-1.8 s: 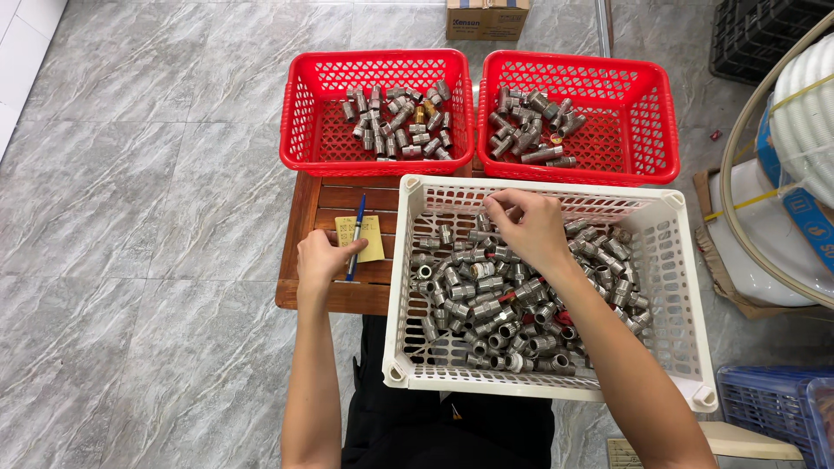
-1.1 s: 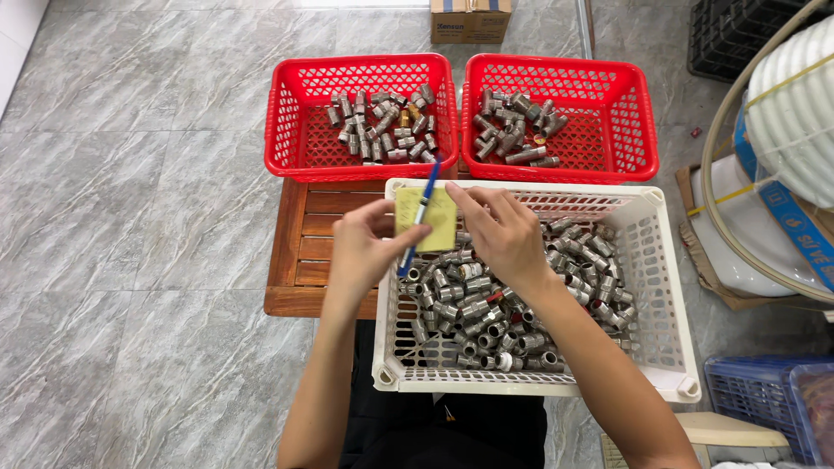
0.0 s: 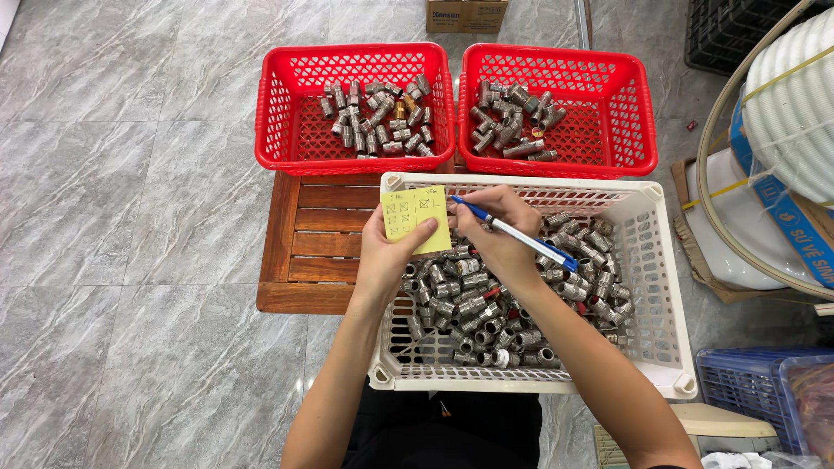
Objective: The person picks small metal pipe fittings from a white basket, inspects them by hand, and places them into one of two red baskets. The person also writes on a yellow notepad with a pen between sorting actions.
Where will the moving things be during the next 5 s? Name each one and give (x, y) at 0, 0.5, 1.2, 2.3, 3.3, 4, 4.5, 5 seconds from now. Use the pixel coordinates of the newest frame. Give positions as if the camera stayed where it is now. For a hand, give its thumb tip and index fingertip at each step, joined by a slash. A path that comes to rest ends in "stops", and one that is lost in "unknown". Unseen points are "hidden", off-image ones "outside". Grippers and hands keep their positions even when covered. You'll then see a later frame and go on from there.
yellow notepad: (416, 220) (419, 228) (422, 228) (418, 234) (317, 250) stops
blue and white pen: (513, 232) (500, 250) (500, 251) (427, 216) (312, 238) (303, 243) stops
silver pipe fitting: hidden hidden hidden hidden hidden (412, 253) (429, 228) (452, 196)
left hand: (436, 219)/(416, 203) (442, 227)/(424, 213) (446, 228)/(426, 214) (442, 218)/(429, 215) (324, 245)/(278, 229) (320, 226)/(295, 215) (432, 228)/(437, 206) (457, 208)/(446, 178)
right hand: (456, 207)/(462, 200) (454, 217)/(462, 219) (451, 220)/(460, 222) (463, 200)/(450, 177) (422, 264)/(421, 257) (414, 259)/(414, 254) (430, 243)/(424, 230) (454, 201)/(452, 184)

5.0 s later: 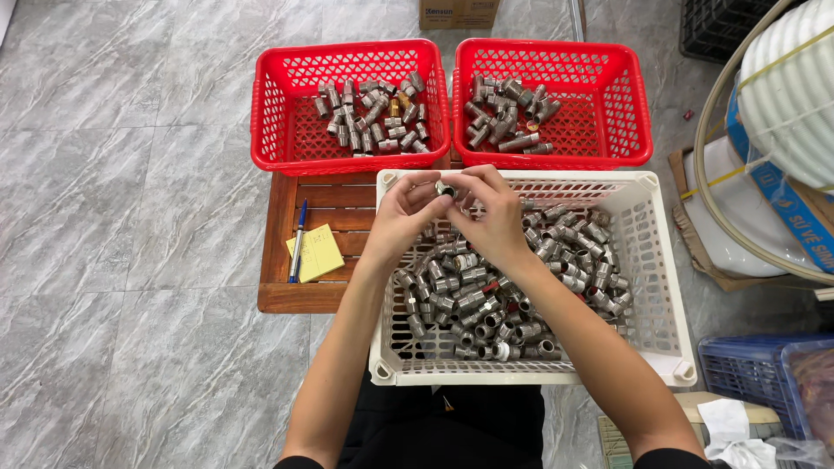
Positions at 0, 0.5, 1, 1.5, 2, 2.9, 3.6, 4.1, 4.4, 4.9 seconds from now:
yellow notepad: (315, 253) (315, 253) (315, 253) (315, 253) (315, 253) (315, 253) (318, 252) (319, 255) (323, 230) (427, 241)
blue and white pen: (297, 241) (297, 241) (297, 241) (297, 241) (297, 241) (297, 241) (301, 238) (308, 242) (309, 214) (418, 222)
silver pipe fitting: (444, 190) (445, 195) (448, 210) (449, 194) (447, 198) hidden hidden hidden hidden hidden
left hand: (450, 202)/(438, 173) (427, 192)/(451, 185) (435, 201)/(449, 192) (432, 193)/(442, 175) (428, 189)/(444, 175) (354, 148)/(360, 135) (323, 252)/(281, 254) (321, 255)/(288, 252) (331, 226)/(296, 223) (430, 245)/(403, 222)
right hand: (447, 196)/(443, 179) (441, 203)/(447, 182) (440, 209)/(441, 191) (448, 196)/(451, 182) (441, 202)/(449, 187) (457, 192)/(453, 187) (451, 195)/(450, 196) (451, 196)/(450, 198) (435, 208)/(429, 204) (455, 197)/(437, 192)

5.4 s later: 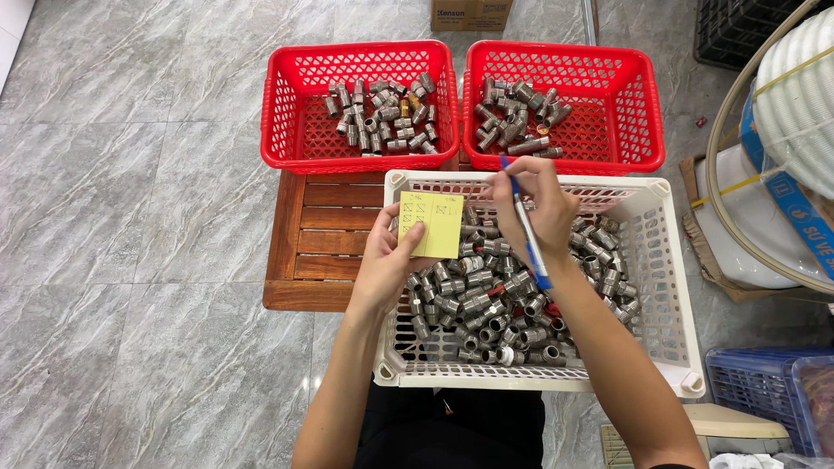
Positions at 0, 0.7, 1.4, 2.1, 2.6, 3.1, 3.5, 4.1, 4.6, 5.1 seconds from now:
yellow notepad: (430, 225) (424, 221) (423, 220) (427, 232) (318, 230) (332, 239) stops
blue and white pen: (525, 223) (478, 260) (474, 265) (426, 240) (311, 234) (324, 242) stops
silver pipe fitting: (409, 279) (409, 279) (409, 279) (409, 279) (409, 279) (409, 279) (410, 276) (436, 205) stops
left hand: (420, 227)/(412, 206) (425, 254)/(411, 202) (423, 256)/(413, 200) (433, 244)/(426, 203) (311, 230)/(294, 220) (332, 246)/(301, 234) (331, 227)/(316, 212) (432, 228)/(417, 196) (432, 214)/(427, 183) (431, 218)/(416, 183)
right hand: (498, 176)/(506, 174) (433, 237)/(444, 240) (431, 238)/(445, 243) (446, 213)/(437, 190) (459, 201)/(453, 184) (420, 252)/(420, 245) (411, 287)/(422, 275) (444, 220)/(450, 194) (439, 216)/(447, 203) (431, 222)/(434, 207)

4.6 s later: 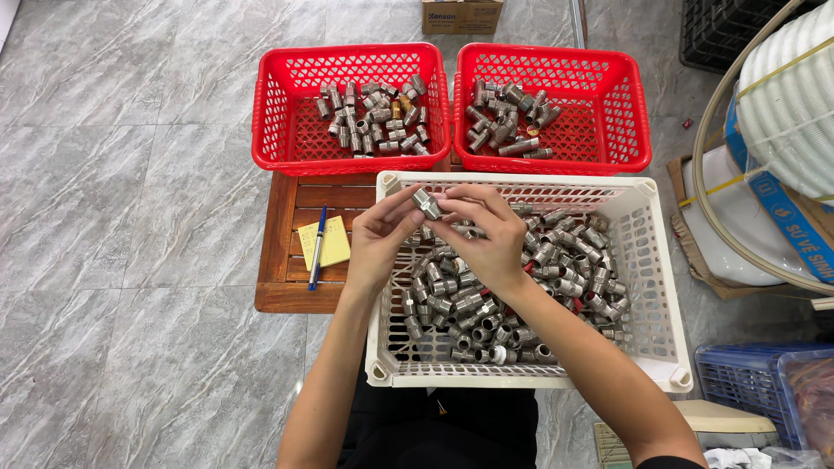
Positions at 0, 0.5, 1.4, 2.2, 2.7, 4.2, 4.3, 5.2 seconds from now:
yellow notepad: (325, 242) (325, 242) (325, 242) (325, 242) (325, 242) (325, 241) (327, 240) (360, 217)
blue and white pen: (317, 249) (317, 249) (317, 249) (317, 249) (317, 249) (319, 242) (322, 240) (356, 218)
silver pipe fitting: (427, 203) (422, 203) (429, 210) (423, 209) (409, 220) (334, 154) stops
left hand: (424, 214)/(419, 183) (423, 218)/(408, 183) (422, 216)/(417, 187) (426, 215)/(417, 194) (410, 226)/(394, 223) (327, 257)/(297, 250) (330, 258)/(299, 248) (371, 246)/(362, 224)
right hand: (431, 216)/(438, 203) (423, 222)/(426, 207) (423, 223)/(444, 222) (425, 221)/(437, 214) (427, 220)/(424, 218) (440, 209)/(440, 193) (440, 209)/(439, 194) (436, 213)/(417, 203)

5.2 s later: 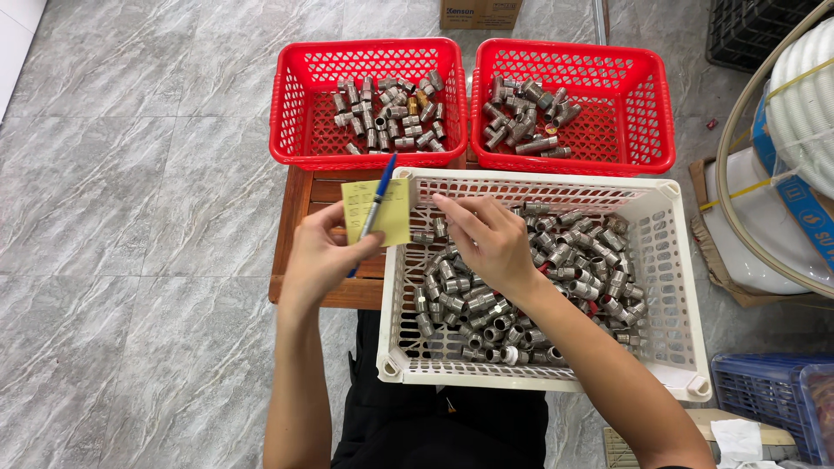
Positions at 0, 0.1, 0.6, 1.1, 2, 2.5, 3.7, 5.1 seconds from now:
yellow notepad: (377, 212) (401, 222) (454, 231) (444, 206) (444, 212) (444, 212) (445, 222) (345, 226)
blue and white pen: (373, 214) (397, 222) (449, 232) (508, 239) (495, 260) (493, 263) (457, 227) (345, 227)
left hand: (387, 242)/(378, 220) (409, 248)/(405, 220) (467, 249)/(461, 235) (434, 223)/(438, 197) (439, 232)/(445, 197) (438, 233)/(444, 199) (460, 246)/(459, 213) (347, 236)/(317, 223)
right hand: (453, 211)/(435, 200) (453, 211)/(433, 198) (468, 203)/(459, 200) (459, 211)/(465, 199) (456, 226)/(467, 233) (453, 231)/(463, 237) (471, 212)/(457, 179) (418, 274)/(418, 265)

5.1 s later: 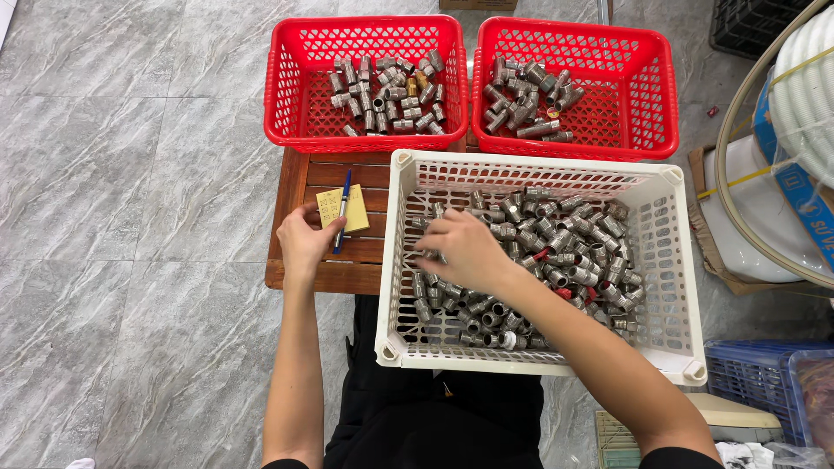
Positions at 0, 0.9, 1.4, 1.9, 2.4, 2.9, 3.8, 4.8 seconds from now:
silver pipe fitting: hidden (424, 263) (455, 178) (452, 195) (455, 185) (454, 195) (458, 204) (436, 192)
left hand: (345, 220)/(314, 206) (419, 187)/(414, 171) (440, 191)/(442, 170) (454, 205)/(455, 177) (446, 200)/(442, 178) (452, 205)/(441, 176) (442, 196)/(462, 216) (435, 199)/(427, 183)
right hand: (417, 259)/(417, 250) (415, 267)/(412, 258) (453, 195)/(465, 160) (446, 200)/(447, 185) (452, 197)/(459, 175) (447, 201)/(452, 177) (444, 210)/(466, 205) (449, 199)/(440, 181)

